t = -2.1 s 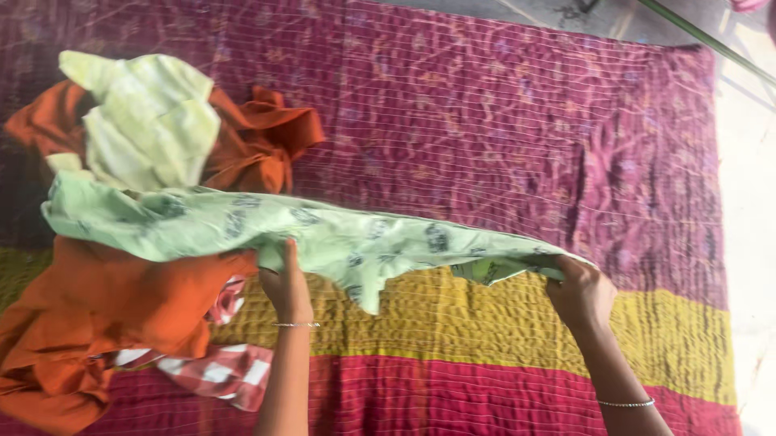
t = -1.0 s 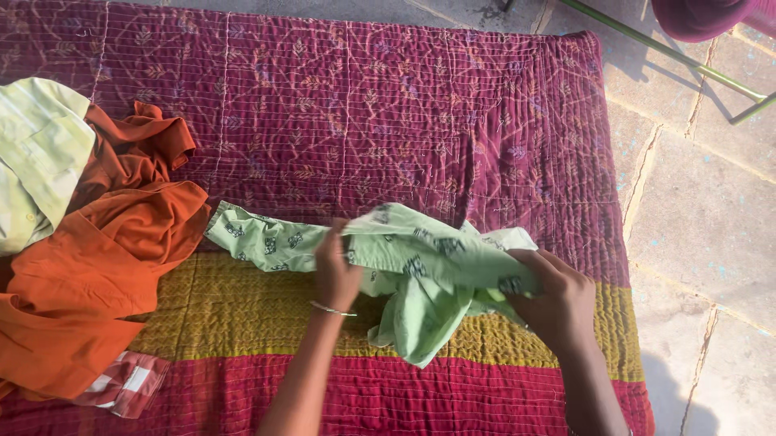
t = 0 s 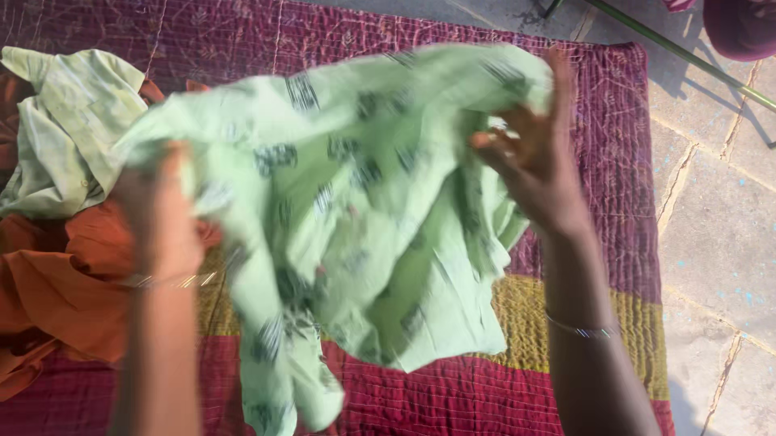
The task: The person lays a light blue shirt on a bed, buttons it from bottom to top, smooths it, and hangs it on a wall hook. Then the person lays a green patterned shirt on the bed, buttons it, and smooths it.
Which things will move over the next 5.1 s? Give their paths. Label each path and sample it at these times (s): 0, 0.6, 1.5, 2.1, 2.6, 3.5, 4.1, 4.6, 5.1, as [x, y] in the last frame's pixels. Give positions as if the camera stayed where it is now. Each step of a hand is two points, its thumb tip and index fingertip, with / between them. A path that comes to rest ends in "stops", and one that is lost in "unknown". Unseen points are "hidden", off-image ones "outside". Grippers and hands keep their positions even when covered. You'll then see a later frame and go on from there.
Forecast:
green patterned shirt: [358, 206] [368, 188] [372, 229] [371, 229] [348, 219] [322, 188] [336, 189] [344, 189] [352, 197]
left hand: [186, 157]/[173, 148] [339, 284]/[312, 255] [249, 283]/[244, 277] [357, 296]/[348, 283] [353, 259]/[343, 243] [333, 106]/[305, 73] [333, 134]/[323, 110] [345, 157]/[330, 128] [292, 229]/[274, 210]
right hand: [477, 151]/[540, 68] [444, 274]/[469, 241] [390, 373]/[382, 374] [483, 252]/[493, 247] [388, 274]/[389, 271] [335, 131]/[346, 120] [340, 125]/[345, 115] [363, 166]/[359, 150] [445, 206]/[463, 193]

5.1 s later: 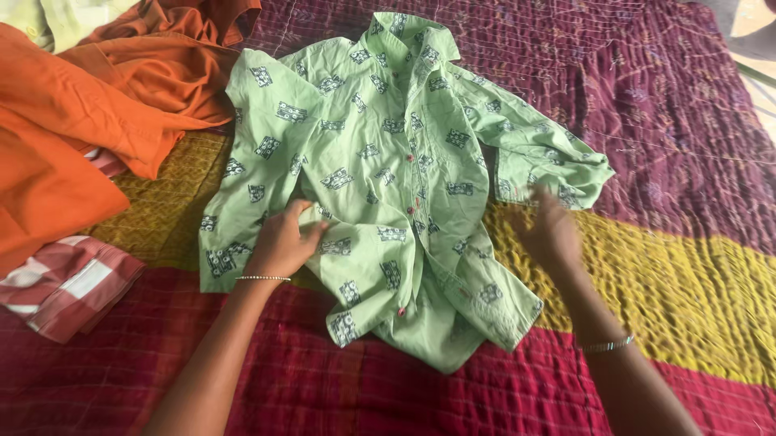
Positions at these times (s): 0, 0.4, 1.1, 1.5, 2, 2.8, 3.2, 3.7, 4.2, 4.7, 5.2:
green patterned shirt: [400, 188] [386, 199] [381, 204] [383, 200] [388, 196] [393, 196] [392, 196] [392, 198] [385, 202] [389, 225] [395, 226]
left hand: [326, 220]/[307, 201] [236, 259]/[227, 260] [375, 315]/[354, 294] [384, 303]/[368, 296] [410, 282]/[402, 281] [413, 282]/[421, 267] [412, 285]/[408, 280] [414, 298]/[409, 283] [290, 284]/[240, 266] [269, 332]/[244, 296] [384, 279]/[383, 279]
right hand: [511, 217]/[530, 206] [506, 263]/[509, 261] [466, 295]/[478, 292] [421, 286]/[419, 278] [419, 286]/[421, 276] [420, 289]/[425, 278] [422, 290]/[427, 282] [429, 288]/[419, 285] [492, 280]/[515, 274] [507, 312]/[523, 300] [398, 274]/[422, 267]

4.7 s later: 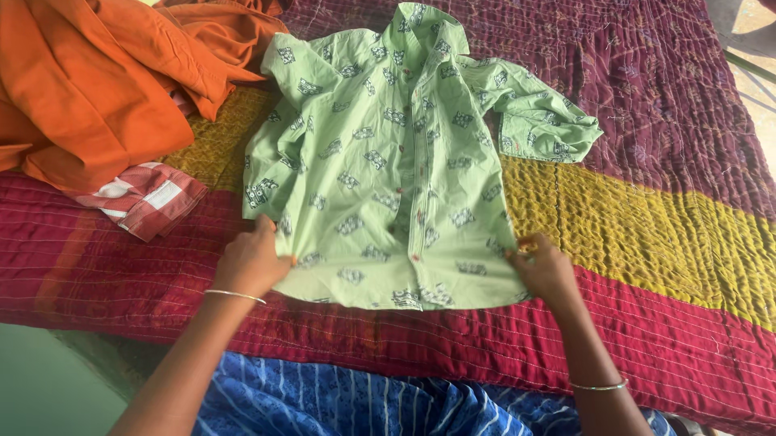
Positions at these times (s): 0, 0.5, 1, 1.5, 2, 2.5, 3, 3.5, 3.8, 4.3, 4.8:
left hand: [289, 257]/[268, 224] [395, 220]/[394, 220] [419, 218]/[414, 216] [419, 221]/[414, 218] [420, 223]/[415, 222] [417, 223]/[412, 204] [419, 219]/[421, 212] [420, 224]/[423, 214] [421, 225]/[426, 211] [409, 196]/[401, 195] [407, 192]/[396, 201]
right hand: [506, 254]/[522, 245] [408, 215]/[430, 211] [431, 218]/[433, 216] [425, 227]/[429, 218] [419, 231]/[426, 221] [424, 225]/[429, 216] [429, 224]/[432, 218] [435, 225]/[435, 217] [434, 223]/[436, 217] [444, 203]/[447, 207] [423, 187]/[430, 183]

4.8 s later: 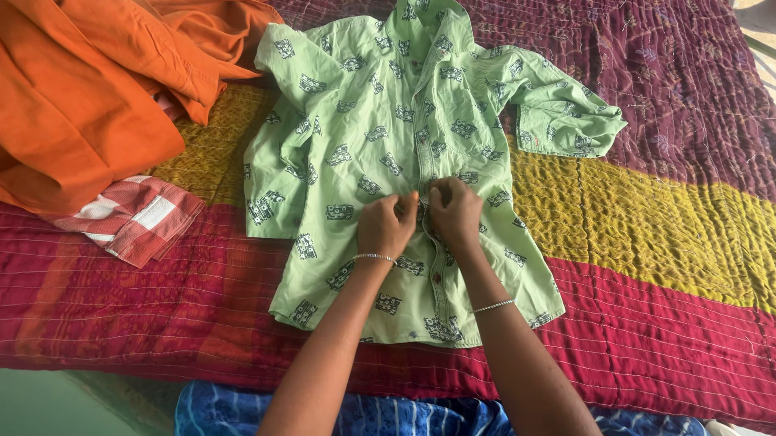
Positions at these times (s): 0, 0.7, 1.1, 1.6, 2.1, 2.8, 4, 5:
left hand: [415, 197]/[403, 207] [418, 206]/[410, 196] [428, 195]/[420, 196] [429, 198]/[423, 186] [426, 194]/[417, 177] [425, 193]/[425, 174] [411, 194]/[408, 172] [305, 209]/[287, 184]
right hand: [430, 191]/[436, 187] [438, 193]/[441, 191] [444, 201]/[441, 202] [443, 201]/[445, 195] [436, 201]/[440, 193] [435, 200]/[437, 189] [443, 191]/[445, 189] [533, 266]/[521, 251]

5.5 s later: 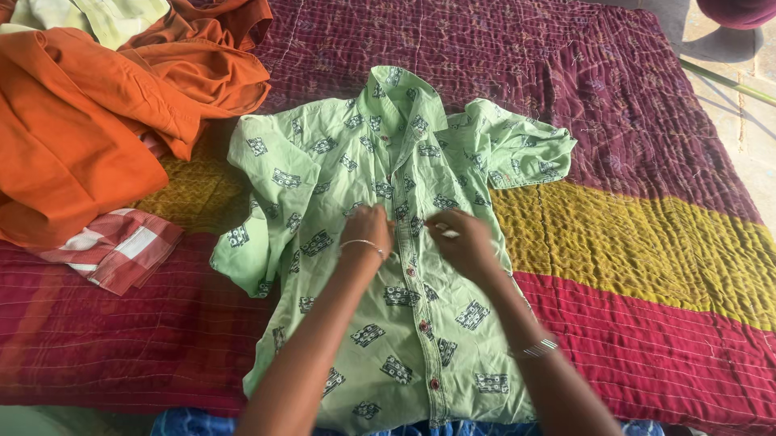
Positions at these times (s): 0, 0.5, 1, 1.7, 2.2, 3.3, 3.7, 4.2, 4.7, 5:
green patterned shirt: [400, 248] [398, 244] [398, 243] [405, 246] [405, 246] [399, 226] [398, 225] [397, 227] stops
left hand: [382, 224]/[379, 221] [376, 219]/[381, 217] [396, 216]/[388, 206] [396, 222]/[387, 187] [403, 225]/[402, 218] [373, 153]/[375, 146] [379, 162]/[376, 160] stops
right hand: [431, 234]/[427, 224] [399, 225]/[407, 218] [405, 223]/[410, 215] [404, 227]/[411, 218] [411, 227]/[415, 222] [422, 155]/[426, 174] [391, 153]/[404, 157] [404, 157]/[404, 156] [398, 162]/[403, 161] [399, 166]/[399, 161]

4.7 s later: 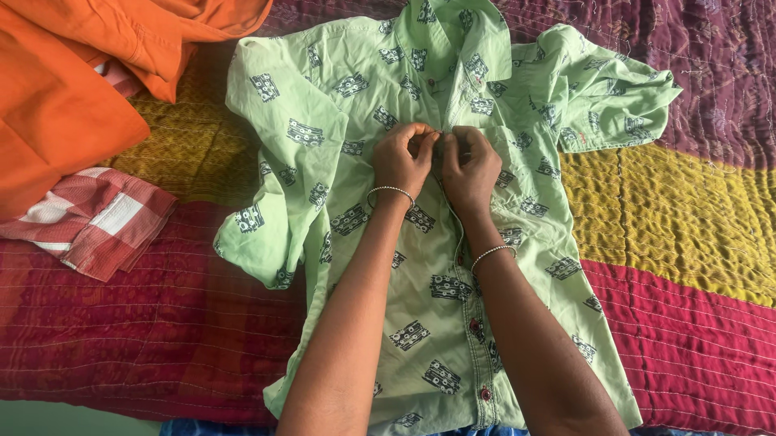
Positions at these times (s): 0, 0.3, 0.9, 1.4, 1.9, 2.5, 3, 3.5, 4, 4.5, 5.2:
green patterned shirt: [440, 218] [440, 219] [441, 217] [433, 219] [428, 210] [435, 205] [429, 210] [432, 212] [424, 214] [416, 212] [416, 215]
left hand: [435, 132]/[427, 133] [433, 132]/[429, 129] [430, 126]/[425, 128] [426, 129]/[417, 125] [421, 74]/[410, 66] [420, 63]/[418, 69] [414, 73]/[416, 79] [413, 72]/[415, 79] [411, 77]/[412, 80] [414, 91]/[407, 80] [405, 85]/[410, 75]
right hand: [450, 134]/[455, 132] [451, 138]/[451, 131] [440, 138]/[443, 130] [438, 139]/[437, 135] [479, 66]/[474, 49] [434, 81]/[432, 62] [430, 85]/[427, 62] [428, 86]/[431, 70] [424, 92]/[422, 64] [421, 89]/[424, 70] [417, 95]/[422, 78]

